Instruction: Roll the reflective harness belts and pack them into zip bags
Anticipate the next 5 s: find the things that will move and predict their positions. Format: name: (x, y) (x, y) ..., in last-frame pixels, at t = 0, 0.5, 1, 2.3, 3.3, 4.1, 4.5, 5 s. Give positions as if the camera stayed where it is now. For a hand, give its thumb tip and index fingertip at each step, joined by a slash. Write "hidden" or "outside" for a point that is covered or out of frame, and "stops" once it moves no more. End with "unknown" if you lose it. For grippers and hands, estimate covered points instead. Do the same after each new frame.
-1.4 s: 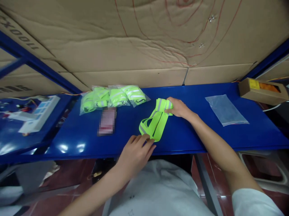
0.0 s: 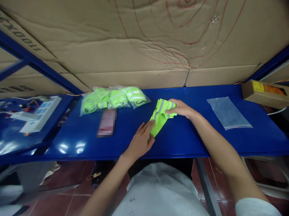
neon reflective harness belt: (161, 116) (163, 112) (162, 109) (159, 116) (159, 117) (159, 115) (158, 121) (160, 117)
left hand: (151, 135)/(157, 127) (161, 129)/(160, 126) (166, 127)/(166, 118) (160, 141)/(165, 129) (158, 137)/(163, 133) (162, 106)/(162, 108) (163, 112)/(160, 107) (160, 112)/(157, 106)
right hand: (165, 112)/(165, 105) (168, 108)/(169, 102) (170, 106)/(164, 99) (163, 116)/(158, 105) (163, 116)/(157, 105) (165, 116)/(159, 105) (160, 122)/(158, 112) (158, 121)/(158, 113)

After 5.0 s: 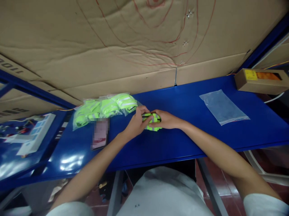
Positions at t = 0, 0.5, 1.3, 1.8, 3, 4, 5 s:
neon reflective harness belt: (153, 121) (149, 118) (151, 124) (147, 119) (149, 123) (147, 121) (150, 115)
clear zip bag: (224, 107) (224, 107) (224, 107) (224, 107) (169, 103) (164, 104) (164, 101)
left hand: (151, 117)/(147, 111) (155, 126)/(151, 110) (155, 126)/(155, 119) (150, 114)/(150, 110) (150, 115)/(153, 111) (147, 113)/(148, 108) (140, 110)/(142, 114)
right hand: (150, 126)/(151, 117) (149, 121)/(152, 118) (148, 125)/(148, 108) (200, 108)/(189, 107) (160, 112)/(156, 111) (155, 122)/(144, 116) (145, 123)/(149, 117)

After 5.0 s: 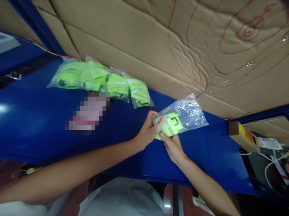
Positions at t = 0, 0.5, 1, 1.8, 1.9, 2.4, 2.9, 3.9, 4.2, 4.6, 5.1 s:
neon reflective harness belt: (169, 125) (177, 118) (175, 117) (166, 116) (167, 114) (167, 116) (170, 114) (175, 128) (160, 168) (155, 143) (157, 142)
clear zip bag: (183, 116) (185, 111) (178, 113) (165, 118) (167, 116) (167, 118) (170, 117) (177, 128) (157, 157) (156, 136) (159, 136)
left hand: (165, 115)/(159, 119) (169, 127)/(167, 118) (163, 124)/(158, 124) (169, 130)/(166, 121) (168, 130)/(165, 118) (169, 133)/(169, 124) (172, 127)/(172, 128) (175, 145)/(177, 124) (171, 122)/(165, 126) (165, 114)/(159, 120) (165, 113)/(160, 118)
right hand: (160, 131)/(161, 123) (173, 124)/(170, 125) (167, 127)/(164, 130) (167, 140)/(163, 137) (169, 135)/(165, 130) (168, 130)/(167, 126) (173, 126)/(172, 131) (192, 133)/(190, 132) (182, 134)/(178, 129) (179, 128)/(179, 130) (182, 125)/(184, 130)

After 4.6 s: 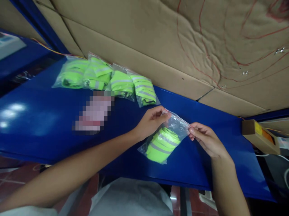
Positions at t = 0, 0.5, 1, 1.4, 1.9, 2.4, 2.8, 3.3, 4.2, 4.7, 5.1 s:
neon reflective harness belt: (163, 145) (165, 144) (166, 145) (166, 149) (165, 153) (166, 154) (166, 156) (167, 154) (187, 137) (181, 128) (189, 120)
clear zip bag: (164, 139) (167, 138) (168, 139) (166, 144) (165, 147) (167, 150) (167, 151) (168, 147) (190, 135) (182, 143) (186, 124)
left hand: (174, 115)/(167, 120) (173, 113)/(168, 118) (176, 116)/(169, 120) (178, 124)/(174, 126) (178, 128)/(173, 128) (179, 131)/(174, 130) (178, 133)/(172, 133) (173, 124)/(171, 130) (178, 143)/(180, 123) (170, 136)/(182, 140) (173, 116)/(168, 100)
right hand: (189, 129)/(188, 131) (192, 125)/(194, 131) (189, 126)/(189, 128) (186, 127)/(186, 129) (180, 131)/(180, 132) (178, 131)/(178, 133) (176, 132)/(175, 132) (186, 129)/(181, 127) (233, 129)/(214, 126) (199, 119)/(179, 123) (191, 129)/(190, 115)

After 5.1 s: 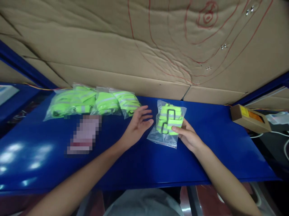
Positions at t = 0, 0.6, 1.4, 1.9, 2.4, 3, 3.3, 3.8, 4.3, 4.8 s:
neon reflective harness belt: (169, 120) (160, 125) (160, 125) (179, 112) (152, 133) (163, 125) (191, 112) (194, 112) (215, 107) (215, 108)
clear zip bag: (168, 124) (159, 129) (159, 130) (177, 112) (159, 128) (168, 123) (189, 112) (195, 114) (216, 110) (217, 111)
left hand: (152, 120)/(147, 107) (162, 131)/(159, 120) (158, 123)/(159, 120) (156, 123)/(156, 124) (145, 111)/(161, 121) (146, 112)/(159, 115) (147, 113)/(160, 115) (154, 118)/(163, 123) (158, 123)/(164, 126) (163, 136)/(164, 137)
right hand: (171, 128)/(171, 115) (164, 133)/(163, 122) (167, 125)/(163, 122) (175, 121)/(183, 111) (163, 136)/(153, 136) (173, 128)/(160, 119) (187, 121)/(192, 108) (181, 119)/(184, 111) (210, 113)/(210, 106) (207, 109)/(209, 101)

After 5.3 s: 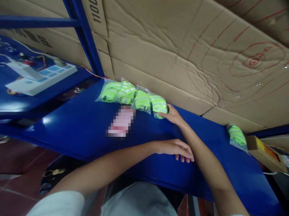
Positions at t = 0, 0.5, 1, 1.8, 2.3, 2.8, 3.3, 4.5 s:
zip bag with neon harness inside: (159, 106) (187, 129) (191, 130) (191, 129) (194, 129) (188, 130) (187, 130) (187, 127)
left hand: (194, 159)/(193, 163) (181, 126)/(178, 126) (190, 139)/(179, 139) (191, 142)/(186, 144) (190, 140)/(185, 143) (171, 127)/(164, 111) (184, 141)/(178, 125) (178, 121)/(177, 128)
right hand: (158, 114)/(162, 105) (196, 136)/(193, 123) (184, 144)/(187, 144) (195, 140)/(196, 141) (207, 136)/(206, 132) (196, 136)/(195, 133) (195, 137)/(194, 134) (195, 137)/(194, 130)

